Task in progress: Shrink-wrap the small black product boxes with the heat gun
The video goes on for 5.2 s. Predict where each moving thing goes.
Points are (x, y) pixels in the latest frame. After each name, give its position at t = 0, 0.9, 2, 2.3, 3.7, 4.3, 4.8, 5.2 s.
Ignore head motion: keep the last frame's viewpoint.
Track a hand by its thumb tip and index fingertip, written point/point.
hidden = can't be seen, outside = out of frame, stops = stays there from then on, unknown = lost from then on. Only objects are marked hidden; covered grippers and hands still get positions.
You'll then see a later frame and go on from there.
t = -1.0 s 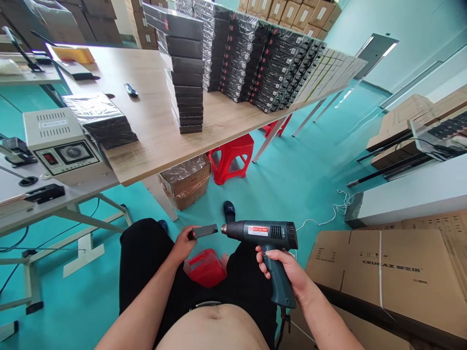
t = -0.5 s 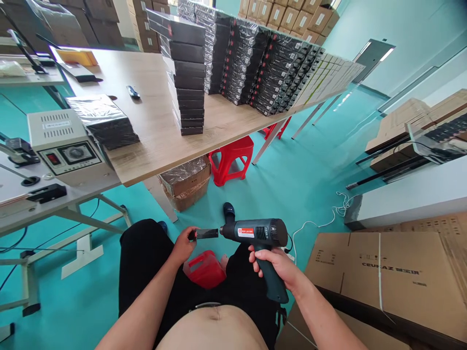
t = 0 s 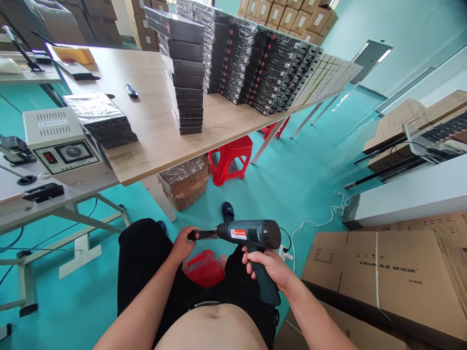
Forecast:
dark heat gun: (255, 241) (248, 235) (235, 242) (254, 238) (232, 232) (245, 260) (244, 219) (223, 252)
small black product box: (204, 234) hidden (191, 235) (198, 233) hidden (183, 234) (186, 240) (189, 238)
right hand: (251, 257)/(244, 254) (242, 248)/(237, 246) (232, 260)/(228, 261) (251, 248)/(244, 246) (230, 254)/(223, 250) (241, 282)/(232, 276) (239, 232)/(233, 230) (231, 276)/(228, 276)

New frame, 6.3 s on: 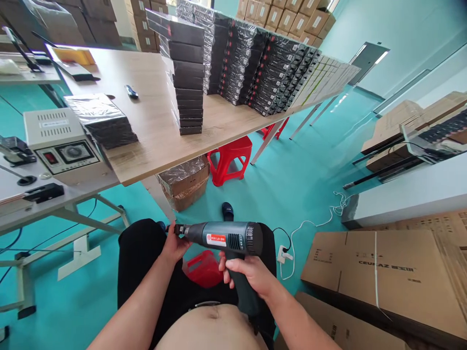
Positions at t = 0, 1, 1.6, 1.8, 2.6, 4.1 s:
dark heat gun: (232, 244) (251, 258) (235, 243) (240, 253) (252, 227) (246, 232)
small black product box: (180, 230) (185, 232) (186, 239) (188, 237) (191, 239) (188, 231)
left hand: (178, 223)/(185, 226) (182, 235)/(182, 230) (181, 232)/(184, 231) (180, 230)/(182, 229) (185, 224)/(200, 227) (175, 223)/(185, 223)
right hand: (231, 262)/(223, 257) (259, 279)/(246, 275) (241, 266)/(232, 262) (246, 278)/(237, 272) (245, 239)/(240, 237) (239, 247)/(234, 245)

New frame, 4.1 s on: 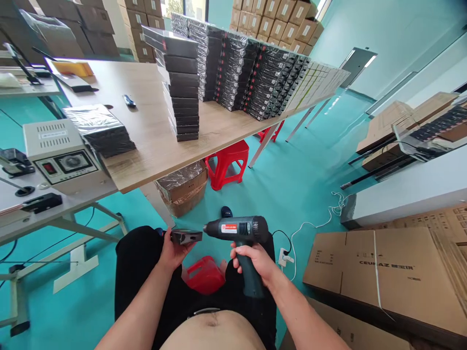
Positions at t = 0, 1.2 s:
small black product box: (186, 236) (193, 245)
left hand: (173, 228)/(183, 229) (184, 244)/(186, 237)
right hand: (237, 250)/(232, 248) (246, 246)/(239, 245)

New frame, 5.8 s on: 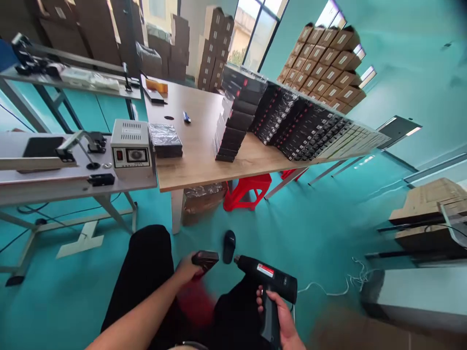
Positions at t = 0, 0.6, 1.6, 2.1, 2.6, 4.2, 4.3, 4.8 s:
dark heat gun: (269, 283) (275, 296) (274, 294) (281, 297) (270, 302) (250, 270) (248, 282) (245, 257)
small black product box: (195, 224) (211, 267) (210, 267) (201, 259) (195, 257) (194, 260) (193, 254) (195, 259)
right hand: (267, 292)/(262, 288) (270, 312)/(262, 306) (272, 307)/(264, 304) (283, 314)/(271, 307) (278, 328)/(261, 320) (246, 288)/(238, 284) (250, 301)/(240, 295) (241, 275)/(234, 269)

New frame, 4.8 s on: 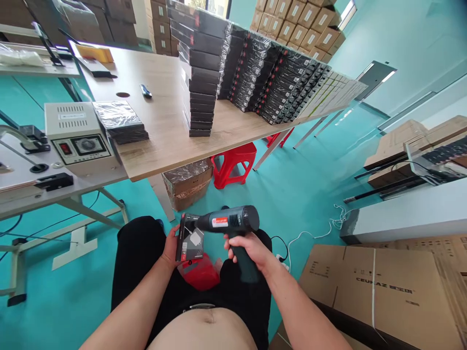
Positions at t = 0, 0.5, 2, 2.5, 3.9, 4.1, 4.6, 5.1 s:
dark heat gun: (233, 227) (244, 256) (228, 247) (233, 234) (238, 243) (231, 244) (247, 234) (243, 261)
right hand: (231, 243)/(226, 240) (242, 273)/(233, 268) (232, 267)/(226, 263) (233, 257)/(227, 253) (240, 265)/(233, 261) (233, 268)/(229, 269) (245, 252)/(240, 248) (248, 277)/(237, 273)

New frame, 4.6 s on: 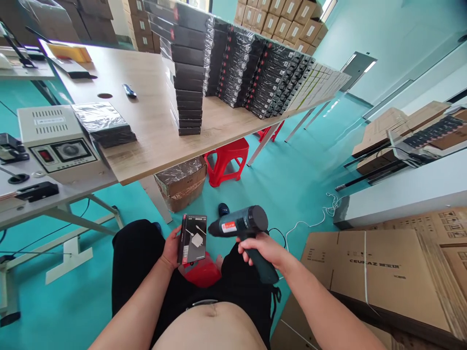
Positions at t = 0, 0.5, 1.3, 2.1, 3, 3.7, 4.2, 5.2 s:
dark heat gun: (243, 228) (241, 254) (246, 238) (250, 237) (249, 237) (252, 249) (250, 252) (248, 233)
small black product box: (193, 239) (188, 233) (190, 231) (187, 229) (187, 230) (183, 231) (183, 234) (193, 244)
left hand: (186, 228)/(197, 229) (181, 224)/(190, 224) (177, 224)/(183, 228) (174, 225)/(181, 228) (177, 229)/(181, 225) (179, 236)/(183, 226) (178, 235)/(181, 227) (187, 239)/(187, 234)
right hand: (242, 245)/(238, 242) (247, 269)/(237, 266) (238, 254)/(232, 252) (246, 249)/(239, 247) (247, 251)/(239, 248) (252, 263)/(243, 260) (249, 267)/(239, 263) (245, 243)/(237, 241)

